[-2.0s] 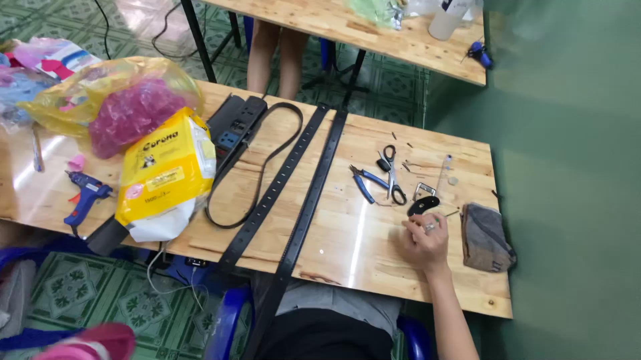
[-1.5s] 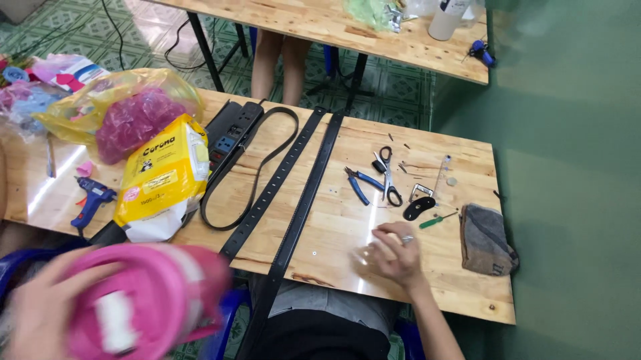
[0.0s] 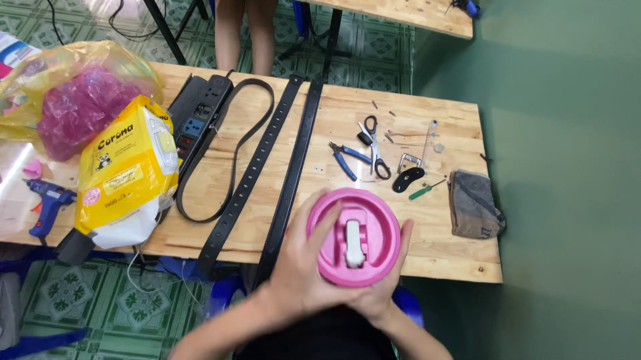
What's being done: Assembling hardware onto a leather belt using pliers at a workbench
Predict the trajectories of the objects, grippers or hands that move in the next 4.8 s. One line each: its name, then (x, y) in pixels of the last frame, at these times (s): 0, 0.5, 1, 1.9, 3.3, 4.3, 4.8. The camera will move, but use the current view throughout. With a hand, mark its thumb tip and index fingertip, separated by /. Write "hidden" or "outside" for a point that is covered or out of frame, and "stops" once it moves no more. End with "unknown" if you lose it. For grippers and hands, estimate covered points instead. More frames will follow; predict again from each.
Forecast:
pink insulated jug: (351, 250) (344, 249) (345, 249) (354, 246) (350, 234) (352, 217) (353, 230)
pink jug lid with white flip spout: (354, 237) (351, 238) (354, 238) (358, 238) (252, 200) (264, 210) (270, 223)
black straw: hidden hidden hidden hidden (341, 254) (355, 245) (363, 235)
left hand: (373, 299)/(337, 208) (318, 247)/(326, 174) (297, 314)/(316, 245) (332, 285)/(348, 185) (265, 261)/(234, 200) (258, 217)/(264, 185) (263, 230)/(249, 207)
right hand: (384, 245)/(360, 215) (336, 297)/(406, 220) (409, 242)/(354, 211) (356, 289)/(392, 214) (376, 282)/(363, 282) (364, 271)/(362, 270) (365, 260)/(365, 260)

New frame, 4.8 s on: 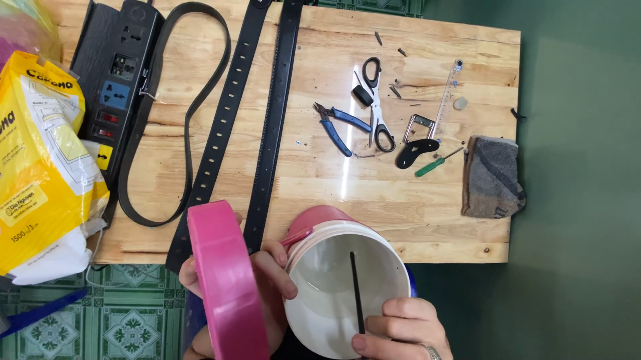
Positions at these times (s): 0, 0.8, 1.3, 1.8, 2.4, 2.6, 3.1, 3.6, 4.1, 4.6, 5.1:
pink insulated jug: (344, 280) (344, 279) (343, 281) (342, 281) (341, 280) (340, 281) (342, 280) (362, 277) (350, 307) (345, 271) (339, 305)
pink jug lid with white flip spout: (226, 283) (223, 286) (225, 286) (222, 288) (223, 287) (223, 286) (247, 285) (277, 288) (363, 316) (344, 315) (344, 337)
black straw: (358, 294) (357, 296) (358, 299) (357, 301) (356, 302) (358, 300) (354, 298) (349, 315) hidden hidden hidden
left hand: (217, 293)/(191, 266) (216, 280)/(211, 245) (190, 264)/(241, 215) (189, 266)/(240, 219) (185, 268)/(238, 216) (185, 265)/(244, 216) (206, 255)/(269, 260) (236, 299)/(278, 243) outside/(332, 295) outside/(323, 329) outside/(329, 278)
right hand: (359, 345)/(360, 335) (361, 346)/(358, 337) (361, 344)/(356, 335) (360, 342)/(355, 331) (356, 347)/(360, 337) (356, 345)/(361, 340) (359, 349)/(361, 339) (354, 341)/(359, 330) outside/(404, 342) outside/(353, 346) outside/(371, 331)

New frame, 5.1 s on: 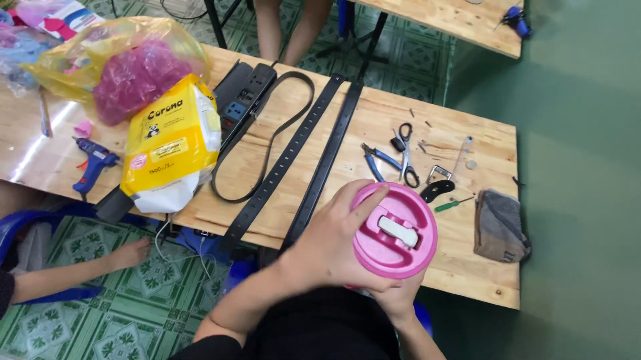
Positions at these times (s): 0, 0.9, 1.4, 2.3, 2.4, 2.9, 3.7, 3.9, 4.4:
pink insulated jug: (381, 243) (355, 245) (342, 241) (267, 331) outside outside outside outside hidden
pink jug lid with white flip spout: (393, 230) (385, 231) (379, 236) (272, 315) outside outside outside outside hidden
left hand: (395, 290)/(389, 186) (365, 283)/(382, 174) (338, 266)/(344, 190) (300, 312)/(266, 293) outside outside outside outside (224, 285)/(221, 286)

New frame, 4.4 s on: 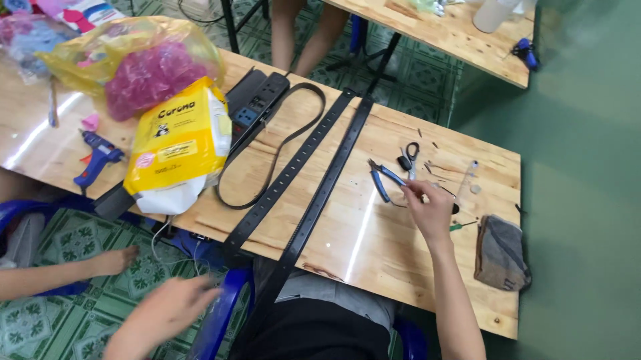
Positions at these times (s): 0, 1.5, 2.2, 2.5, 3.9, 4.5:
black stitched leather belt: (319, 200) (324, 194) (331, 196) (327, 194) (329, 191) (332, 188)
left hand: (220, 293)/(217, 293) (348, 161)/(355, 136) (345, 168)/(359, 131) (345, 161)/(356, 135) (343, 157)/(353, 136) (352, 156)/(351, 128)
right hand: (403, 186)/(406, 180) (383, 193)/(393, 186) (391, 191)/(403, 175) (377, 193)/(392, 174) (387, 199)/(386, 187) (392, 195)/(388, 197)

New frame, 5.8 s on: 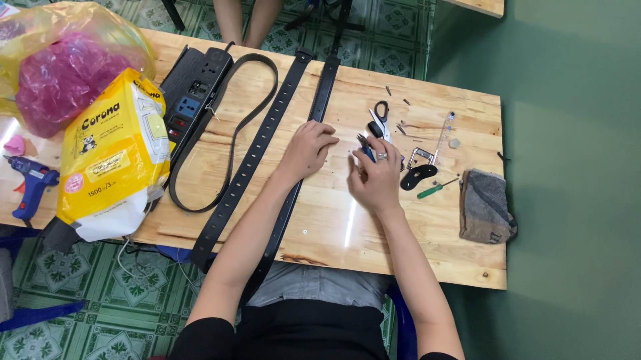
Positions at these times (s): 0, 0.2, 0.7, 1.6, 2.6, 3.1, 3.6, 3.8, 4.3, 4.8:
black stitched leather belt: (291, 195) (291, 195) (291, 195) (291, 195) (291, 195) (291, 195) (291, 195) (291, 195) (291, 195) (300, 177)
left hand: (327, 144)/(337, 142) (326, 143)/(336, 142) (326, 143)/(336, 140) (326, 143)/(337, 140) (330, 142)/(334, 141) (327, 140)/(333, 141) (322, 133)/(328, 128) (332, 147)/(331, 145) (321, 139)/(325, 127) (316, 164)/(304, 158)
right hand: (356, 163)/(355, 155) (345, 167)/(349, 153) (350, 159)/(355, 153) (359, 159)/(366, 170) (355, 225)/(348, 219) (398, 129)/(400, 124) (360, 158)/(357, 153) (364, 159)/(361, 148) (364, 157)/(371, 150) (363, 158)/(370, 151)

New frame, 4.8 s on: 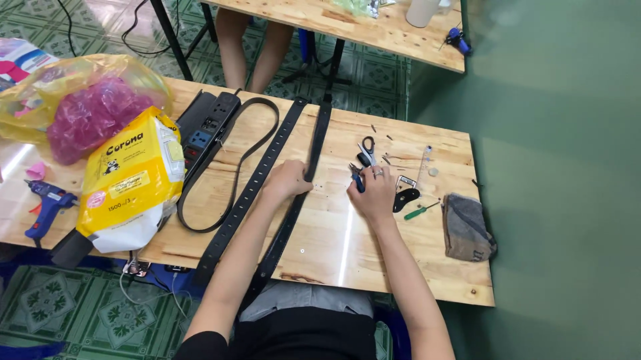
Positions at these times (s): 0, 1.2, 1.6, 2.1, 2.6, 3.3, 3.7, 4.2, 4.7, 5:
blue-handled cutting pliers: (358, 178) (356, 173) (357, 172) (346, 182) (344, 182) (342, 190) stops
left hand: (314, 188)/(302, 183) (314, 197)/(327, 157) (316, 182)/(319, 151) (311, 168)/(308, 143) (308, 175)/(310, 143) (314, 175)/(314, 149) (316, 173)/(317, 158) stops
right hand: (355, 182)/(361, 175) (353, 179)/(357, 172) (355, 179)/(358, 170) (343, 187)/(346, 174) (341, 187)/(344, 174) (336, 190)/(339, 179) stops

